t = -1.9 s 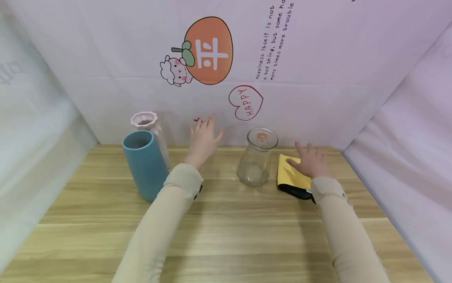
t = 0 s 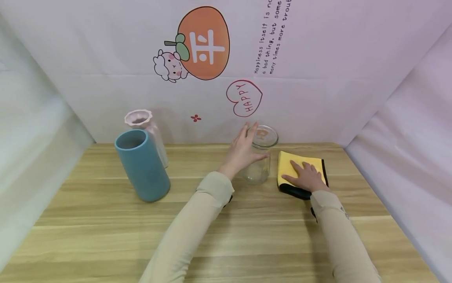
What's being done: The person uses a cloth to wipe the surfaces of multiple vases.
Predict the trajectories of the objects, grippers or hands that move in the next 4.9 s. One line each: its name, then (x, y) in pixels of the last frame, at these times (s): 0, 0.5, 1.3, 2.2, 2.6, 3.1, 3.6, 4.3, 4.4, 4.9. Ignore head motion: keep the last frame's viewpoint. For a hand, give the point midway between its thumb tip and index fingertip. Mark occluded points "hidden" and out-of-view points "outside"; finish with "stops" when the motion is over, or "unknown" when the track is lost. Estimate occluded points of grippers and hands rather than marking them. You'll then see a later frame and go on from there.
clear glass vase: (258, 159) (257, 158) (250, 159) (243, 160) (242, 160) (237, 160) (234, 160) (230, 158) stops
yellow cloth with black edge: (300, 172) (301, 172) (298, 174) (287, 164) (280, 156) (266, 154) (258, 158) (245, 158) (243, 159) (242, 163)
left hand: (267, 138) (266, 137) (256, 139) (250, 140) (248, 140) (243, 140) (241, 140) (239, 139) stops
right hand: (291, 168) (291, 169) (291, 170) (288, 157) (285, 150) (273, 145) (261, 151) (250, 155) (248, 156) (246, 161)

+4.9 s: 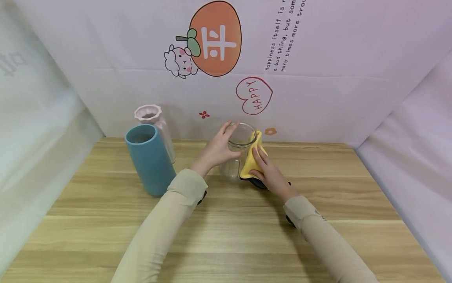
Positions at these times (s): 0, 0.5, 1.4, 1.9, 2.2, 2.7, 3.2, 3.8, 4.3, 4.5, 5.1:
yellow cloth with black edge: (253, 161) (259, 165) (260, 156) (251, 153) (250, 160) (260, 169) (255, 162) (249, 161) (255, 166) (255, 166) (253, 153)
right hand: (255, 160) (258, 167) (266, 151) (257, 146) (255, 154) (258, 170) (258, 158) (252, 160) (255, 168) (255, 168) (259, 150)

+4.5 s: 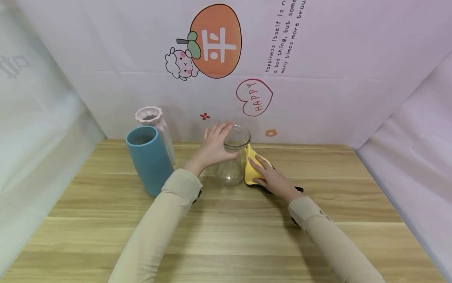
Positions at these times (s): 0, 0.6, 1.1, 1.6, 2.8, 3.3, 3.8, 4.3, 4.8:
yellow cloth with black edge: (256, 167) (253, 155) (247, 155) (247, 162) (245, 155) (252, 166) (252, 161) (243, 155) (252, 164)
right hand: (255, 169) (260, 151) (253, 150) (251, 161) (251, 150) (253, 167) (254, 159) (249, 148) (251, 165)

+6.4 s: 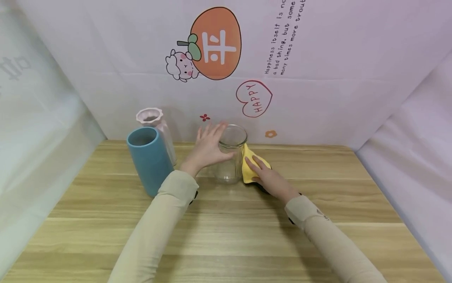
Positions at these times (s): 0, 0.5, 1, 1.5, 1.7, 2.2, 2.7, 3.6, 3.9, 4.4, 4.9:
yellow cloth with black edge: (253, 166) (251, 156) (243, 158) (252, 164) (250, 162) (244, 159) (251, 165) (244, 158) (248, 164) (249, 161) (244, 162)
right hand: (253, 169) (256, 153) (247, 154) (254, 169) (255, 161) (249, 154) (251, 168) (249, 154) (251, 166) (254, 161) (248, 164)

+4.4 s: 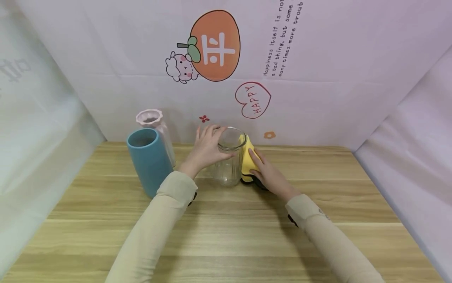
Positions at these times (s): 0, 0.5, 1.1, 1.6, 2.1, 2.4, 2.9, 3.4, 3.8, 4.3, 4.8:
right hand: (253, 161) (247, 164) (251, 166) (250, 152) (250, 169) (252, 171) (251, 148) (247, 162) (251, 171) (251, 156) (246, 159)

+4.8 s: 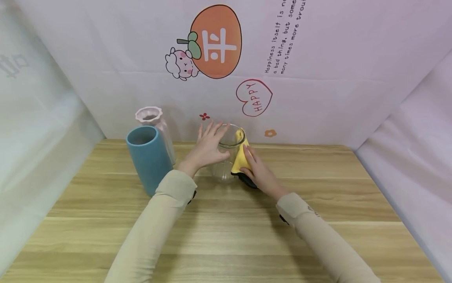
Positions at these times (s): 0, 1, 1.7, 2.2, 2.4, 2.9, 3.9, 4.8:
yellow cloth with black edge: (241, 160) (244, 155) (251, 164) (249, 154) (246, 153) (239, 157) (246, 157) (247, 165)
right hand: (246, 157) (251, 149) (251, 165) (255, 152) (252, 148) (243, 154) (250, 154) (248, 165)

